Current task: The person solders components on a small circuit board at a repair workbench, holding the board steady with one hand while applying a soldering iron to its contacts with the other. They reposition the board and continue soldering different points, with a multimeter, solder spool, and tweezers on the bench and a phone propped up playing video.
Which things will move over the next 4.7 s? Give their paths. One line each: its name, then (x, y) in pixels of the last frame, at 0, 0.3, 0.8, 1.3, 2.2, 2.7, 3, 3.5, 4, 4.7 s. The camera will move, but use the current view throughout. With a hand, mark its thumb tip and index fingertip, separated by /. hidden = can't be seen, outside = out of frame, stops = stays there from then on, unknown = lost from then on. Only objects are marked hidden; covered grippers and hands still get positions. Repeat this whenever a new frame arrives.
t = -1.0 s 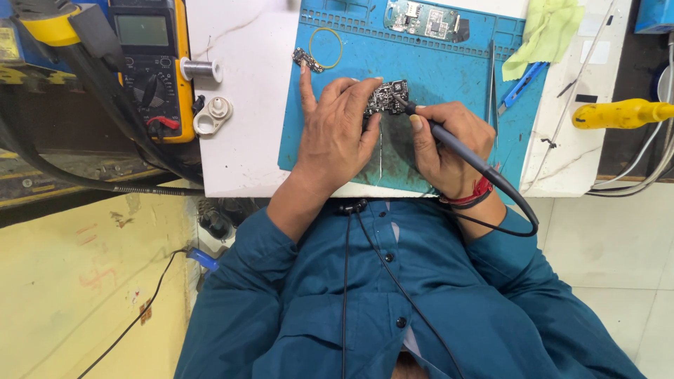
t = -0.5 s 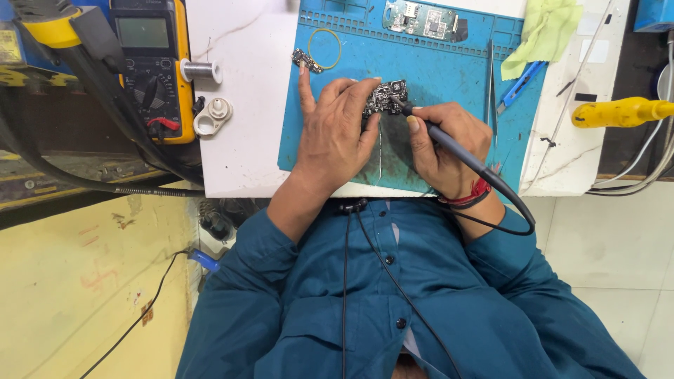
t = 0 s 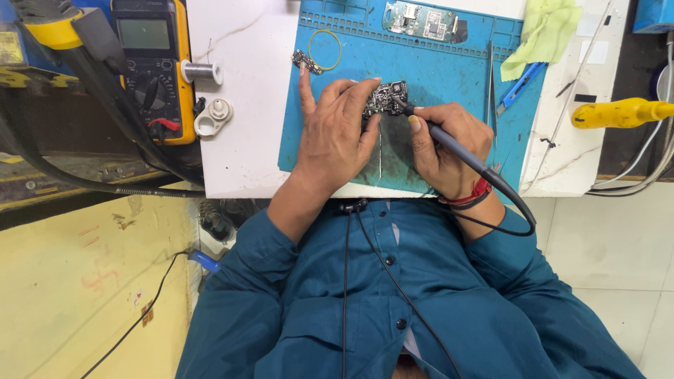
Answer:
small black circuit board: (384, 99) (385, 99) (390, 102) (402, 111) (388, 100) stops
grey soldering iron: (451, 143) (453, 144) (477, 131) (510, 135) (462, 141) (462, 138) stops
left hand: (378, 120)/(375, 78) (379, 120)/(377, 80) (378, 122)/(382, 82) (416, 138)/(378, 78) (394, 125)/(372, 70) (393, 122)/(372, 69) stops
right hand: (412, 115)/(419, 112) (414, 115)/(421, 113) (449, 104)/(456, 101) (475, 108)/(474, 113) (426, 115)/(432, 117) (425, 112)/(432, 113) (425, 113)/(431, 114) (425, 112)/(431, 113) stops

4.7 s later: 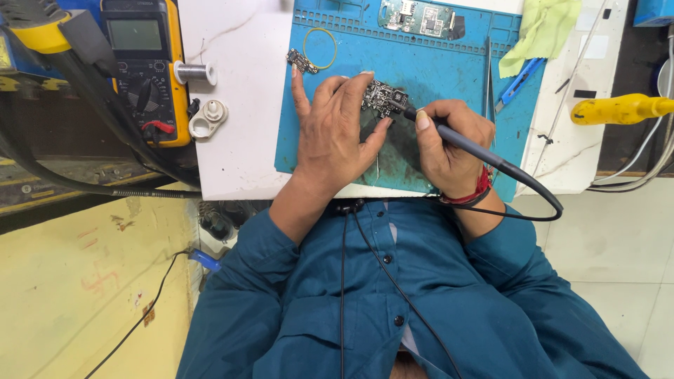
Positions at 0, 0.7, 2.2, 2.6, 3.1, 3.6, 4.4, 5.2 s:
left hand: (388, 122)/(366, 72) (383, 121)/(373, 68) (381, 118)/(374, 72) (380, 119)/(373, 72) (380, 118)/(373, 73) (383, 118)/(372, 75) (384, 117)/(379, 78) (384, 118)/(377, 80)
right hand: (421, 112)/(427, 115) (428, 114)/(438, 105) (420, 111)/(427, 108) stops

